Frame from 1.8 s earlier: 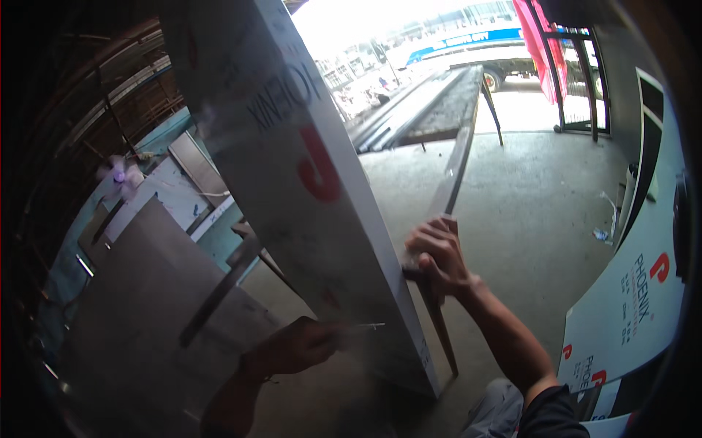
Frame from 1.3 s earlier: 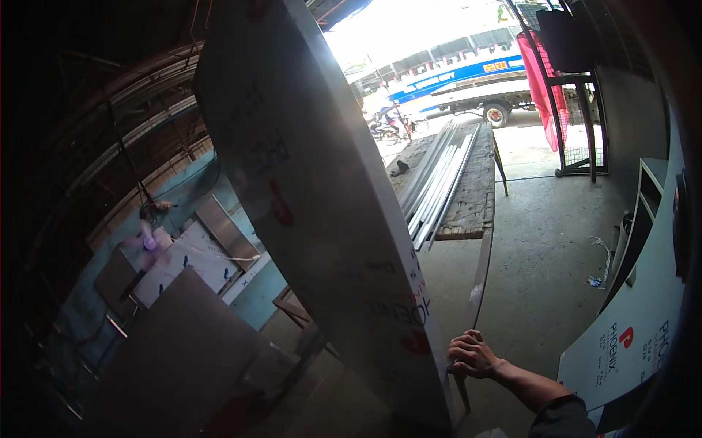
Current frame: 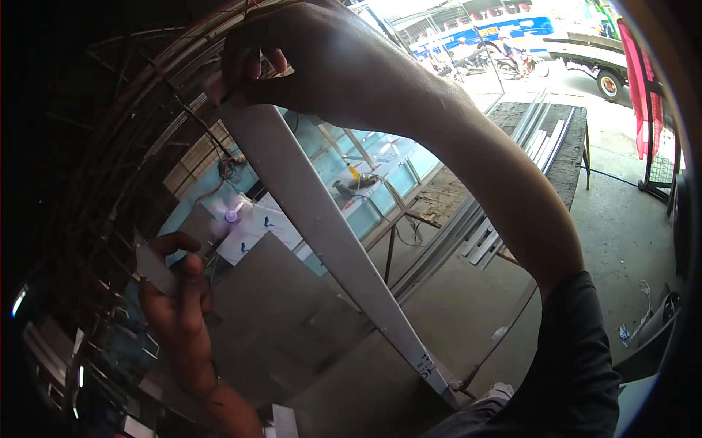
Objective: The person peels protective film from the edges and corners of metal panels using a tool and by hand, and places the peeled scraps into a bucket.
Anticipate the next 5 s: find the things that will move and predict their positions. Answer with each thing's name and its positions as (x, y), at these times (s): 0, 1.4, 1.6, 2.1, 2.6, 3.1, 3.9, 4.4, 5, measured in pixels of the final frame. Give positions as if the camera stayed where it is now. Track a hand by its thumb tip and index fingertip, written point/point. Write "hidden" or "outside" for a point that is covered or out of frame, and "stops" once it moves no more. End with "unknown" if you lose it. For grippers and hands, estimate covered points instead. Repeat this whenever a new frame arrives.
large film-covered steel panel: (327, 235) (294, 287) (295, 293) (297, 292) (299, 299) (299, 292) stops
pointed metal scraper blade: (154, 268) (143, 143) (167, 185) (169, 184) (185, 172) (193, 160) (187, 168) (187, 157) (190, 163)
left hand: (188, 253)/(188, 246) (203, 144)/(170, 129) (217, 174)/(164, 193) (196, 185)/(171, 228) (200, 181)/(186, 238) (210, 171)/(199, 221) (198, 181)/(185, 227) (196, 171)/(184, 220) (205, 179)/(185, 237)
right hand: (247, 91)/(243, 80) (240, 130)/(231, 114) (234, 118)/(227, 105) (217, 90)/(211, 92) (220, 108)/(216, 104) (216, 102)/(210, 95) (210, 101)/(198, 94) (199, 103)/(195, 101) (200, 100)/(193, 105)

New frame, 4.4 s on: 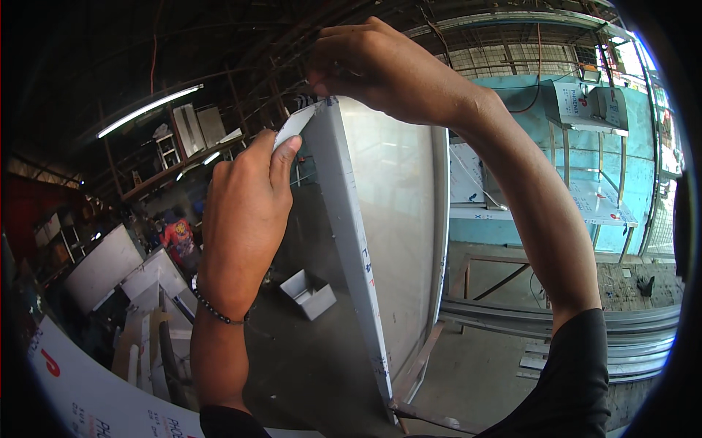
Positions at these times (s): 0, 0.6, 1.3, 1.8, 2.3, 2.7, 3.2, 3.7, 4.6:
pointed metal scraper blade: (294, 125) (296, 129) (299, 129) (298, 129) (309, 113) (314, 117) (306, 105) (317, 126) (313, 123)
left hand: (289, 141)/(277, 161) (293, 148)/(274, 169) (295, 144)/(282, 166) (296, 147)/(288, 161) (299, 124)/(277, 133) (301, 127)/(275, 142) (295, 121)/(267, 130) (301, 137)/(273, 144) (297, 135)/(272, 147)

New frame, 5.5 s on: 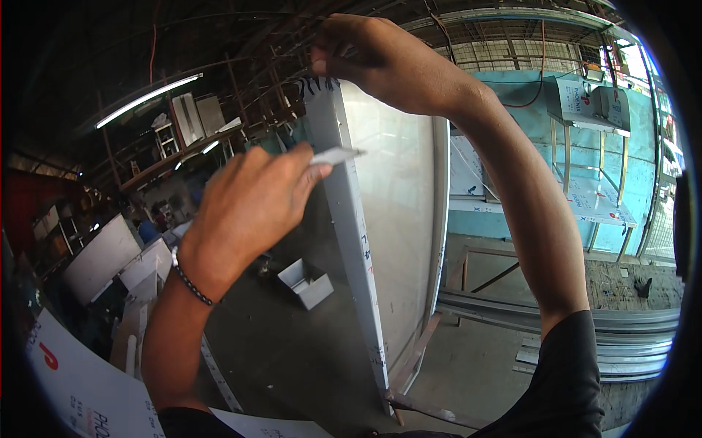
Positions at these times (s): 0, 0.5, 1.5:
pointed metal scraper blade: (333, 157) (337, 173) (343, 161)
left hand: (317, 166)/(295, 169) (321, 184)/(301, 185) (330, 179)/(307, 182)

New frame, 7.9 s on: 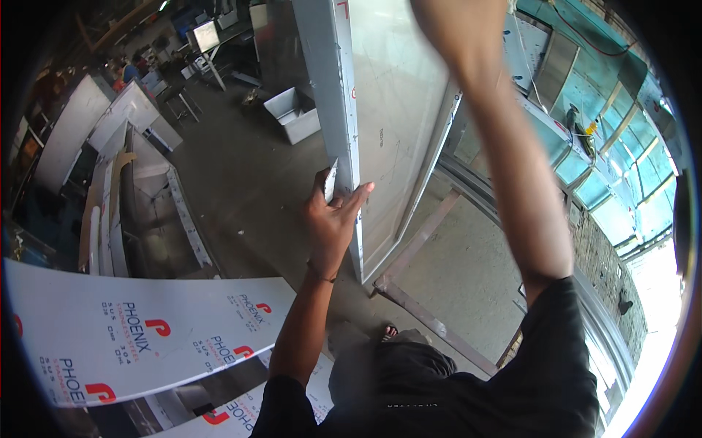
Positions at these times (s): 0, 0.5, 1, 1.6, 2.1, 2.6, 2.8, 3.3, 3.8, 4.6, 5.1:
large film-covered steel panel: (384, 115) (383, 115) (384, 143) (365, 189) (376, 196) (380, 194) (382, 193) (380, 199) stops
pointed metal scraper blade: (330, 182) (341, 212) (341, 211) (345, 218) (347, 211) (359, 197) (362, 202) (352, 207) (346, 207) (356, 237) (357, 242)
left hand: (369, 186)/(346, 175) (334, 212)/(324, 205) (339, 216)/(327, 217) (341, 222)/(331, 225) (337, 216)/(328, 218) (351, 204)/(337, 195) (354, 210)/(342, 203) (347, 214)/(339, 205) (339, 214)/(330, 208) (346, 236)/(341, 232) (347, 242)/(341, 240)
right hand: outside (308, 109)/(342, 110) (301, 85)/(325, 98) (314, 79)/(318, 99) (312, 99)/(321, 66) (317, 92)/(351, 51) (322, 97)/(355, 54) (319, 106)/(339, 77) (322, 101)/(340, 75) (328, 104)/(344, 77) (328, 118)/(341, 90)

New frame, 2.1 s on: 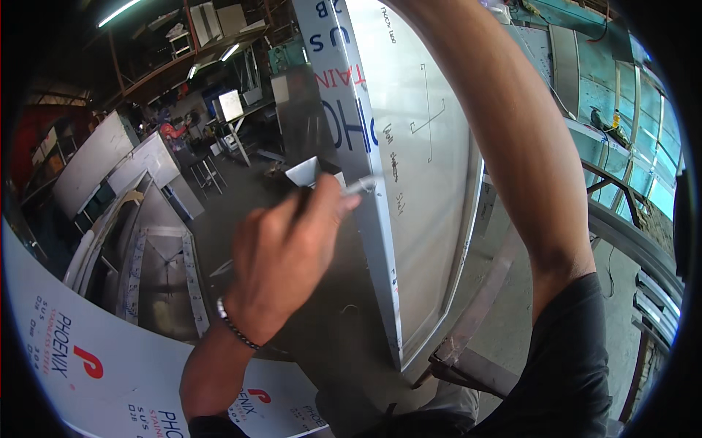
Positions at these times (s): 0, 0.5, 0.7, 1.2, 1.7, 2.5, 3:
large film-covered steel panel: (411, 164) (418, 194) (420, 195) (418, 209) (417, 209) (417, 211) (416, 215)
pointed metal scraper blade: (360, 186) (379, 135) (386, 155) (368, 167) (356, 174) (385, 271) (387, 286)
left hand: (341, 200)/(321, 202) (363, 147)/(334, 141) (374, 177)/(348, 171) (359, 181)/(343, 172) (343, 188)/(326, 184) (367, 269)/(356, 264) (371, 289)/(359, 284)

